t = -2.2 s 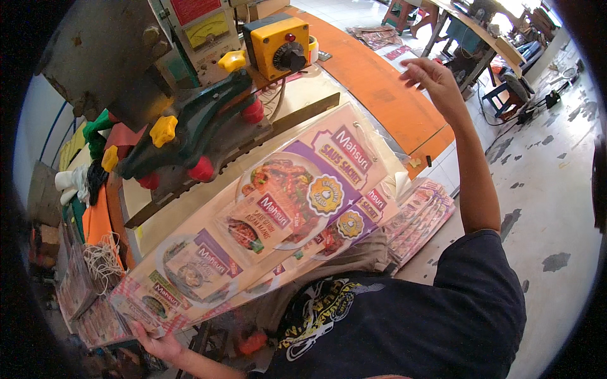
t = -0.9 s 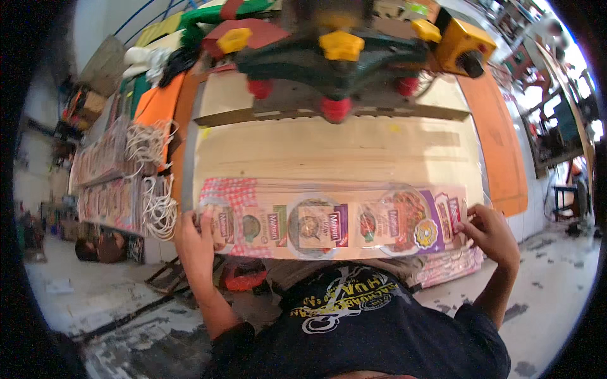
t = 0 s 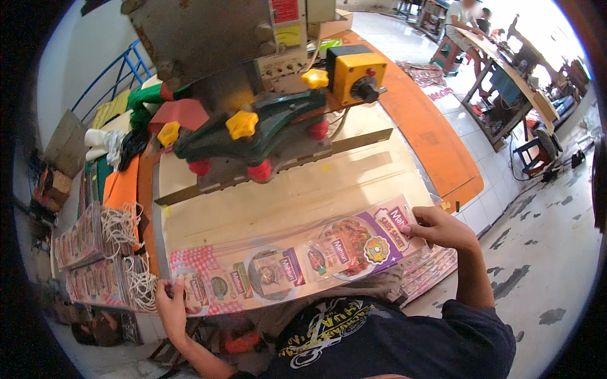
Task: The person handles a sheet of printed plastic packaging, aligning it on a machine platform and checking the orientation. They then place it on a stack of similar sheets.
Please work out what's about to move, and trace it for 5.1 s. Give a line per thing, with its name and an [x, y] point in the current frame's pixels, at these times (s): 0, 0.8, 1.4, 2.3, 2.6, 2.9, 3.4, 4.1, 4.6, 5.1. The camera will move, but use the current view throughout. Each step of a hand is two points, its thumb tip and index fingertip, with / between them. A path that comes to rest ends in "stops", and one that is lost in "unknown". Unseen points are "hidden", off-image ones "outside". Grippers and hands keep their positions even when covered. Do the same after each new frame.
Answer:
stack of printed plastic packaging sheets: [294, 263] [289, 225] [296, 216] [298, 215] [296, 220] [286, 220] [289, 219] [298, 221] [291, 222] [289, 216]
left hand: [179, 278]/[176, 289] [155, 269]/[139, 252] [144, 273]/[145, 249] [139, 276]/[149, 254] [140, 274]/[148, 256] [139, 275]/[149, 259] [138, 275]/[152, 261] [139, 277]/[154, 264] [139, 275]/[155, 266] [139, 274]/[147, 255]
right hand: [404, 230]/[412, 231] [405, 192]/[405, 176] [406, 189]/[405, 160] [424, 173]/[425, 156] [405, 181]/[407, 179] [428, 160]/[430, 160] [439, 166]/[438, 163] [418, 170]/[420, 168] [479, 151]/[479, 151] [443, 172]/[437, 165]

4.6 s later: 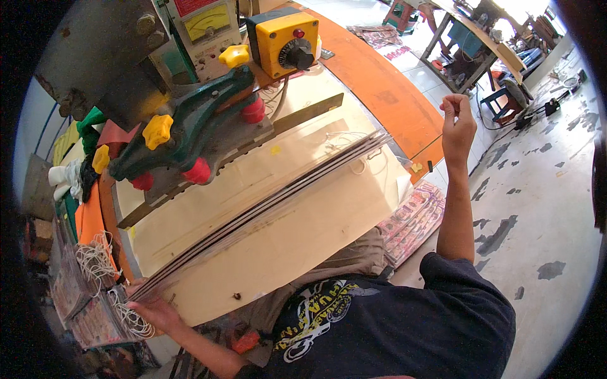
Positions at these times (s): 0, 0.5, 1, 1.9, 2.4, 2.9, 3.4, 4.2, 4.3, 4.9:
stack of printed plastic packaging sheets: [258, 210] [255, 203] [256, 205] [273, 240] [264, 267] [252, 245] [259, 252] [261, 246] [261, 247] [262, 238]
left hand: [126, 304]/[139, 290] [126, 303]/[128, 281] [128, 308]/[138, 287] [121, 316]/[132, 296] [126, 299]/[144, 286] [158, 285]/[150, 269] [166, 289]/[144, 268] [257, 294]/[220, 228] [257, 295]/[223, 229] [248, 294]/[224, 230]
right hand: [446, 101]/[445, 100] [408, 128]/[401, 122] [377, 155]/[367, 114] [394, 155]/[372, 150] [404, 150]/[381, 141] [377, 158]/[366, 158] [383, 177]/[383, 166] [318, 264]/[270, 207] [321, 263]/[265, 211] [320, 245]/[264, 205]

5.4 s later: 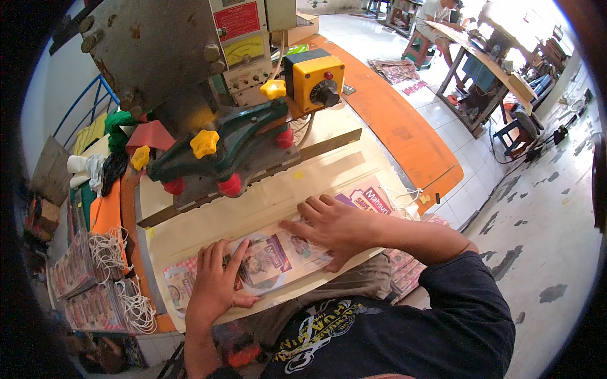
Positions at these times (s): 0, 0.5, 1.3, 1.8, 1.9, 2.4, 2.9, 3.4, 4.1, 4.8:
left hand: [257, 304]/[244, 243] [254, 304]/[241, 242] [206, 277]/[177, 250] [180, 293]/[180, 300] [179, 289]/[179, 296] [180, 287]/[180, 291] [184, 294]/[186, 298] [156, 289]/[158, 289] [89, 258]/[82, 257] [89, 259]/[81, 254]
right hand: [334, 266]/[285, 221] [330, 265]/[284, 219] [390, 197]/[398, 171] [400, 190]/[405, 178] [399, 188]/[404, 177] [402, 182]/[404, 178] [398, 182]/[401, 177] [402, 176]/[403, 178] [406, 167]/[405, 170] [400, 167]/[398, 171]

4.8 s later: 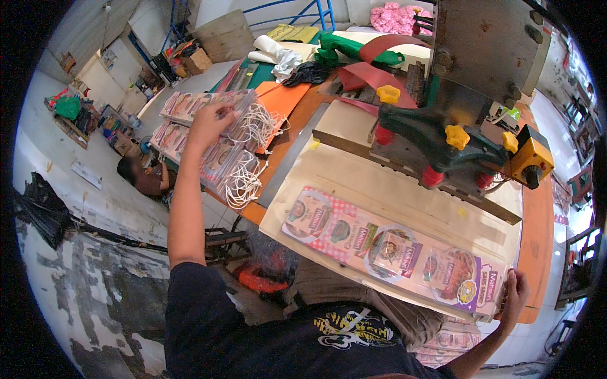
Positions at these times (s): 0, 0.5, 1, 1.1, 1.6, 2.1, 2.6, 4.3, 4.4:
printed plastic packaging sheet: [204, 104] [201, 105] [200, 106] [201, 106] [197, 110] [209, 112] [205, 111] [379, 228] [383, 228]
left hand: [237, 115]/[230, 106] [249, 98]/[251, 85] [248, 95]/[251, 85] [249, 97]/[252, 87] [243, 90]/[243, 83] [207, 97]/[203, 94] [186, 123]/[186, 125] [332, 173]/[316, 171] [337, 174]/[321, 172]
right hand: [513, 273]/[509, 275] [514, 271]/[509, 276] [514, 271]/[510, 277] [515, 269]/[510, 275] [516, 269]/[511, 276] [516, 271]/[510, 278] [516, 271]/[510, 277] [492, 248]/[481, 238] [494, 246]/[482, 239]

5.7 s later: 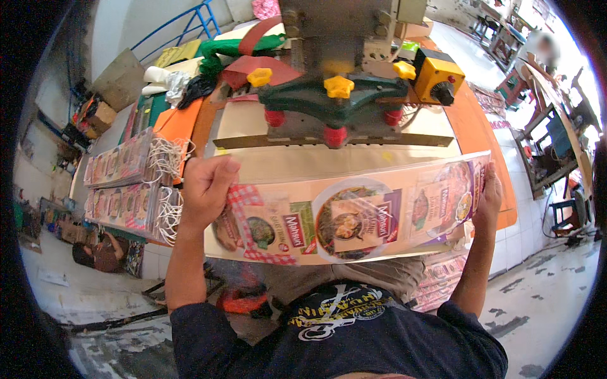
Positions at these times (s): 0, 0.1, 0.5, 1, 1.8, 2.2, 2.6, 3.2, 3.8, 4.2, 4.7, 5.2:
printed plastic packaging sheet: [353, 218] [354, 217] [355, 212] [345, 204] [343, 210] [342, 206] [333, 187] [324, 174] stops
left hand: [237, 159]/[227, 181] [241, 173]/[228, 190] [223, 187]/[218, 179] [218, 190]/[210, 174] [217, 192]/[209, 176] [212, 195]/[207, 175] [228, 170]/[229, 163] [227, 160]/[225, 160] [222, 169]/[220, 163] [219, 168]/[218, 165] stops
right hand: [490, 166]/[473, 166] [491, 169]/[474, 172] [483, 178]/[469, 184] [457, 187]/[462, 193] [457, 192]/[463, 196] [465, 187]/[465, 194] [457, 174]/[456, 157] [441, 165]/[438, 152] [432, 167]/[431, 159] stops

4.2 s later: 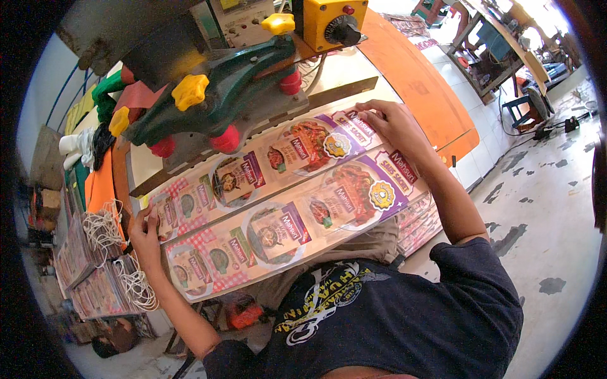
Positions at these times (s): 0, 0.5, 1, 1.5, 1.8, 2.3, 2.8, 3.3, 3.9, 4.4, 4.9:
left hand: [152, 211]/[151, 207] [149, 211]/[150, 207] [150, 212]/[151, 207] [151, 213]/[152, 209] [152, 212]/[153, 206] [154, 211]/[155, 204] [155, 210]/[153, 204] [151, 228]/[145, 222] [178, 262]/[175, 272] [179, 267]/[179, 273] [174, 267]/[176, 272]
right hand: [365, 115]/[364, 109] [363, 115]/[362, 109] [364, 116]/[362, 110] [364, 118]/[362, 110] [365, 116]/[364, 110] [366, 114]/[367, 109] [370, 114]/[368, 110] [384, 119]/[378, 111] [404, 156]/[414, 164] stops

